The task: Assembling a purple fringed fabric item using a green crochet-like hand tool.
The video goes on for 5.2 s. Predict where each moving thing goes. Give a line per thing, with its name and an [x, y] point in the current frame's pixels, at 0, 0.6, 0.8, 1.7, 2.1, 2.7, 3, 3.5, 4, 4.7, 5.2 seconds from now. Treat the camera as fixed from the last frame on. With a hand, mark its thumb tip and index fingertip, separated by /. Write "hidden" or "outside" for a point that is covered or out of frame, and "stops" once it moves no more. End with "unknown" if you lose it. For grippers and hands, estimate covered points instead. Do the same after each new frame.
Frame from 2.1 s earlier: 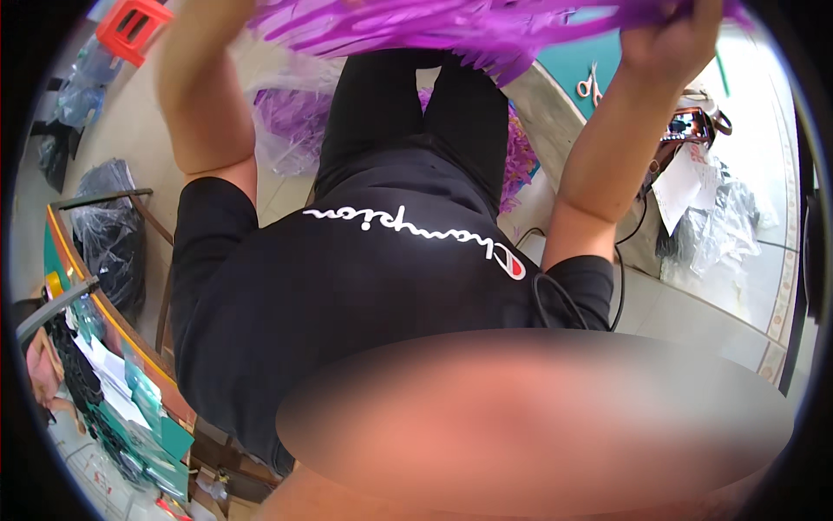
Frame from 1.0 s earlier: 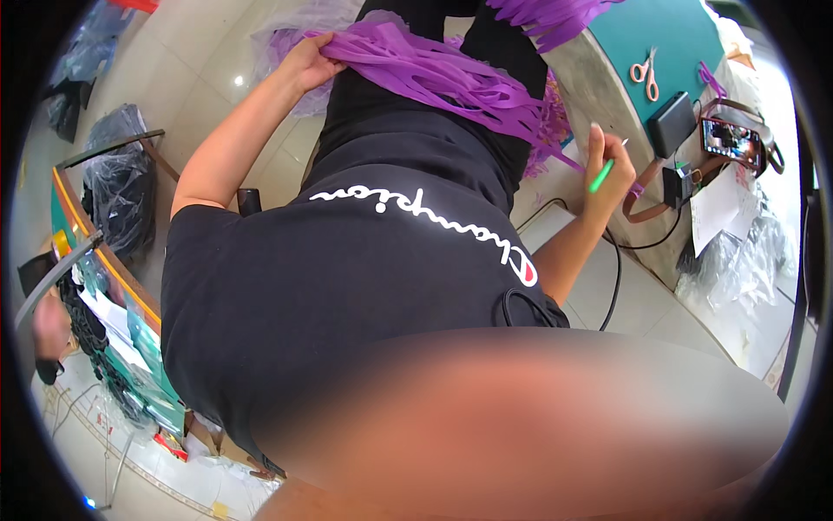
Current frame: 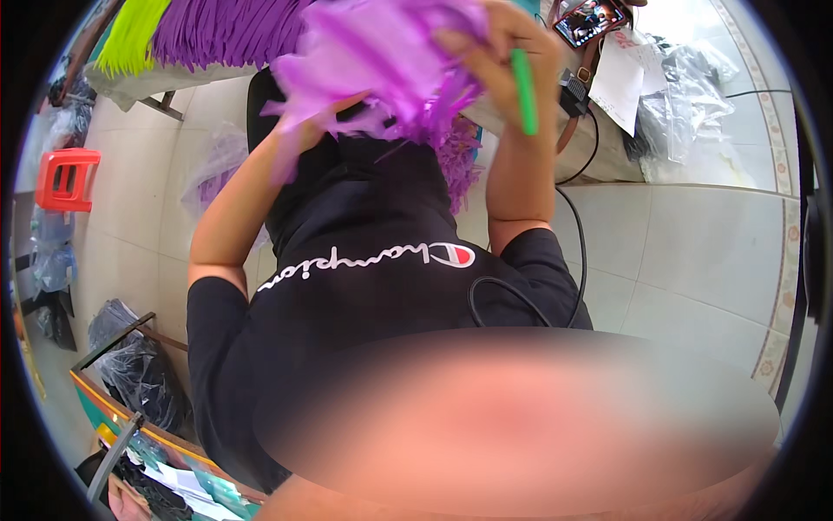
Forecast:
green-handled hand tool: [522, 86] [528, 98] [479, 72] [527, 55] [521, 111] [451, 128] [450, 124] [425, 137] [436, 115] [497, 111] [463, 102]
bundle of purple straps: [384, 68] [433, 112] [391, 123] [385, 154] [356, 137] [362, 138] [357, 146] [364, 144] [352, 143] [371, 151] [359, 150]
left hand: [357, 93]/[361, 61] [387, 76]/[424, 70] [353, 102]/[381, 95] [381, 162]/[381, 138] [305, 96]/[328, 84] [338, 110]/[359, 99] [358, 124]/[353, 105] [356, 122]/[351, 110] [354, 120]/[353, 113] [374, 138]/[372, 131] [366, 126]/[366, 125]
right hand: [437, 37]/[496, 55] [477, 48]/[502, 72] [422, 48]/[459, 67] [479, 25]/[483, 42] [491, 99]/[497, 106] [399, 105]/[437, 114] [407, 94]/[428, 109] [387, 128]/[393, 118] [400, 110]/[401, 109] [469, 74]/[476, 72] [424, 100]/[426, 97]

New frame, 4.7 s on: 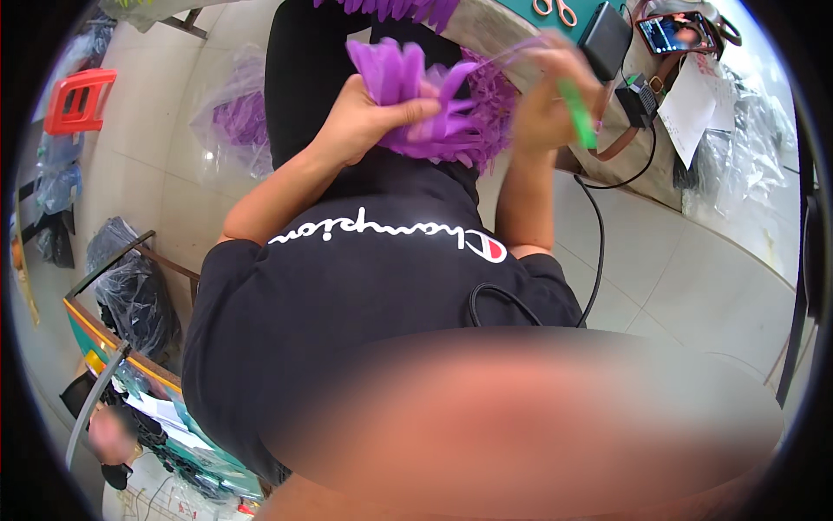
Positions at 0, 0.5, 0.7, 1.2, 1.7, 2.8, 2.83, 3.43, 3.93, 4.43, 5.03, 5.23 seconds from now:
green-handled hand tool: [574, 107] [539, 86] [487, 134] [454, 124] [532, 101] [534, 136] [515, 129] [499, 107] [601, 63] [463, 143] [462, 126] [529, 71]
bundle of purple straps: [419, 111] [405, 108] [399, 107] [391, 103] [419, 117] [410, 92] [402, 93] [398, 93] [413, 124] [390, 95] [390, 101] [408, 102]
small bunch of purple slotted straps: hidden hidden hidden hidden [440, 71] [460, 148] [437, 135] [453, 137] [528, 89] [525, 95] [522, 102] [520, 105]
left hand: [426, 97]/[424, 88] [419, 83]/[419, 80] [412, 75]/[414, 73] [408, 76]/[409, 79] [416, 77]/[417, 53] [403, 68]/[400, 38] [406, 73]/[402, 43] [407, 76]/[403, 46] [421, 125]/[430, 107] [401, 61]/[401, 66] [400, 69]/[397, 67] [397, 55]/[399, 60]
right hand: [554, 56]/[561, 57] [495, 70]/[498, 66] [448, 100]/[458, 94] [439, 104]/[443, 100] [478, 79]/[509, 89] [578, 117]/[507, 121] [529, 100]/[471, 117] [500, 67]/[457, 110] [603, 27]/[580, 62] [414, 116]/[427, 118] [425, 86]/[439, 112] [547, 38]/[518, 70]

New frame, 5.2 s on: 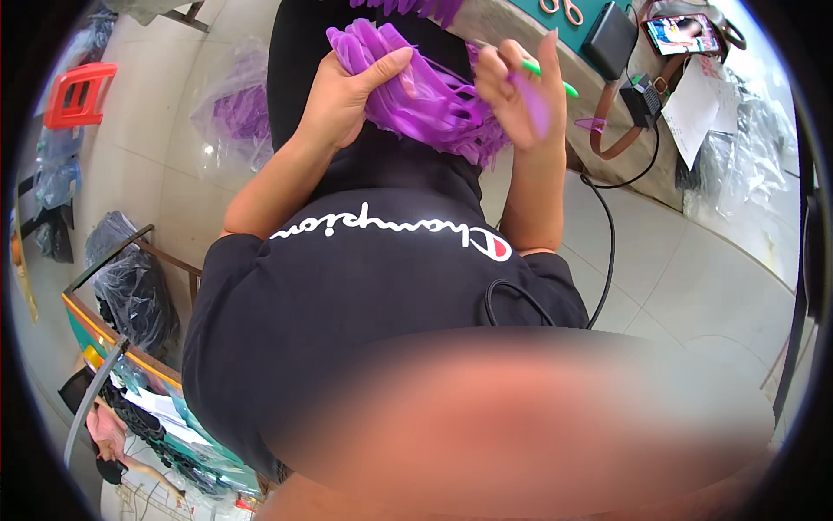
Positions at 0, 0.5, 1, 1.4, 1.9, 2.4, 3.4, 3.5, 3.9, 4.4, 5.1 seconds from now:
green-handled hand tool: [536, 70] [500, 84] [523, 91] [542, 97] [565, 107] [509, 116] [612, 58] [612, 66] [563, 132] [465, 155] [461, 155]
bundle of purple straps: [414, 98] [419, 102] [422, 95] [404, 92] [413, 87] [403, 87] [420, 108] [422, 112] [398, 103] stops
small bunch of purple slotted straps: [527, 104] [467, 80] [612, 116] [657, 184] [526, 136] [469, 130] [527, 74] [521, 76] [487, 110] [468, 142] [461, 138]
left hand: [404, 50]/[406, 55] [426, 84]/[421, 62] [364, 38]/[371, 36] [322, 33]/[326, 31] [398, 52]/[407, 41] [414, 69]/[416, 52] [432, 128]/[442, 94] [425, 128]/[441, 106] [408, 69]/[413, 63] [413, 68]/[406, 68] [413, 70]/[404, 72]
right hand: [555, 38]/[525, 69] [445, 71]/[475, 73] [718, 195]/[712, 190] [742, 271]/[737, 265] [595, 68]/[548, 104] [527, 85]/[482, 112] [609, 16]/[590, 48] [621, 33]/[586, 54] [563, 85]/[526, 107] [420, 114]/[447, 121] [409, 120]/[438, 123]

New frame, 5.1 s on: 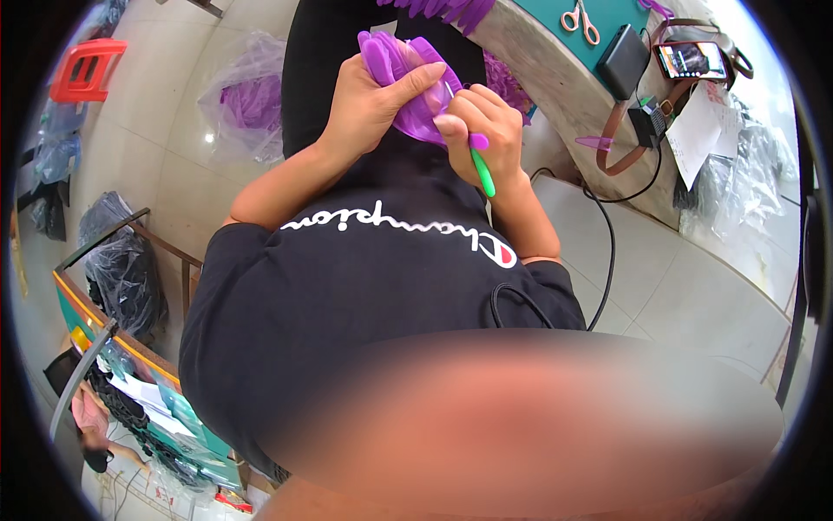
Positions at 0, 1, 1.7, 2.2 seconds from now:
green-handled hand tool: [476, 159] [614, 121] [714, 294] [715, 318]
bundle of purple straps: [416, 98] [440, 93] [409, 78] [387, 80]
small bunch of purple slotted straps: [478, 142] [541, 111] [634, 164] [641, 191]
left hand: [435, 70]/[425, 71] [424, 46]/[417, 23] [296, 25]/[283, 28] [242, 52]/[251, 47]
right hand: [429, 120]/[455, 126] [587, 97]/[598, 98] [760, 271]/[754, 267] [765, 279]/[758, 275]

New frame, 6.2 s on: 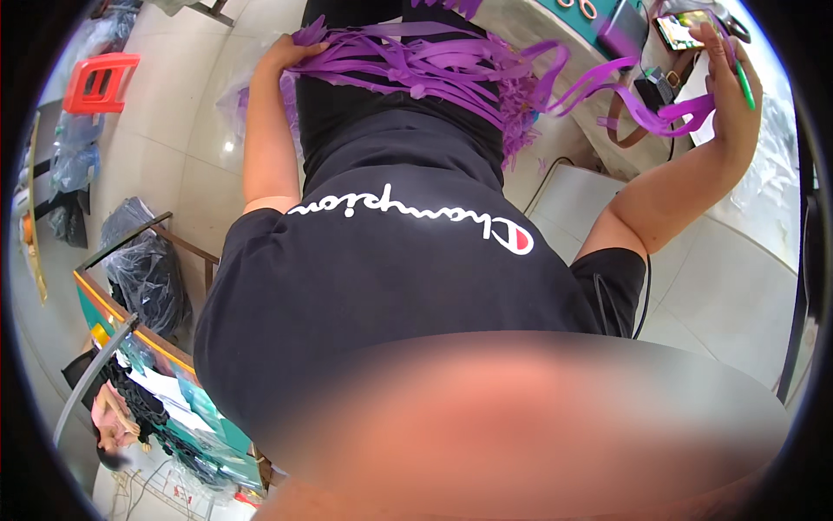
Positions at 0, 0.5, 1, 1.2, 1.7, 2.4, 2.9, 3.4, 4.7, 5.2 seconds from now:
green-handled hand tool: [743, 81] hidden hidden hidden hidden [629, 43] [792, 190] [770, 193] [534, 89] [533, 129]
bundle of purple straps: [404, 68] [390, 73] [390, 73] [390, 73] [349, 77] [296, 65] [421, 40] hidden [444, 76] [425, 78]
small bunch of purple slotted straps: [612, 89] outside outside hidden hidden hidden hidden hidden hidden hidden
thin purple scrap strip: hidden hidden hidden hidden hidden outside [689, 71] [695, 132] hidden hidden
left hand: [322, 45]/[289, 34] [407, 15]/outside outside unknown

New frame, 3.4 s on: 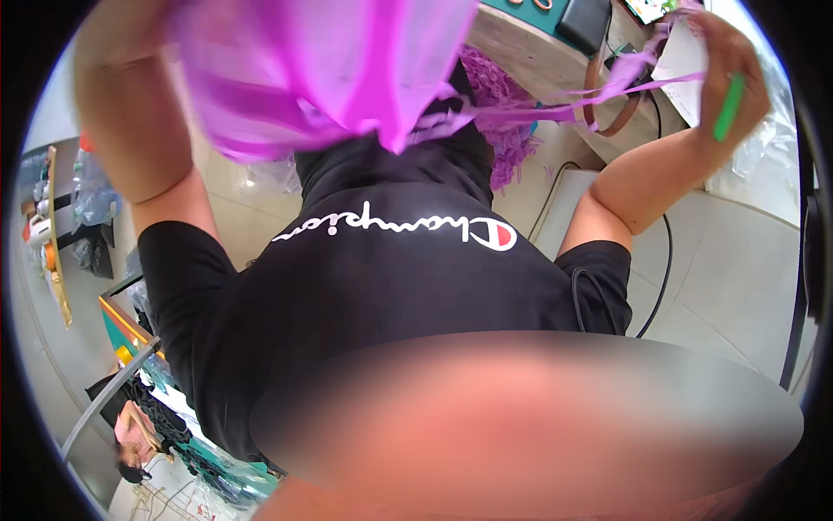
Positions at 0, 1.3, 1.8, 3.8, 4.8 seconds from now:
green-handled hand tool: [729, 104] [460, 79] [461, 111] [488, 60] [462, 94]
bundle of purple straps: hidden [392, 88] [376, 94] [380, 104] [384, 104]
right hand: [726, 28]/[729, 34] [404, 54]/[443, 63] [422, 81]/[426, 77] [442, 50]/[437, 53] [403, 77]/[438, 82]

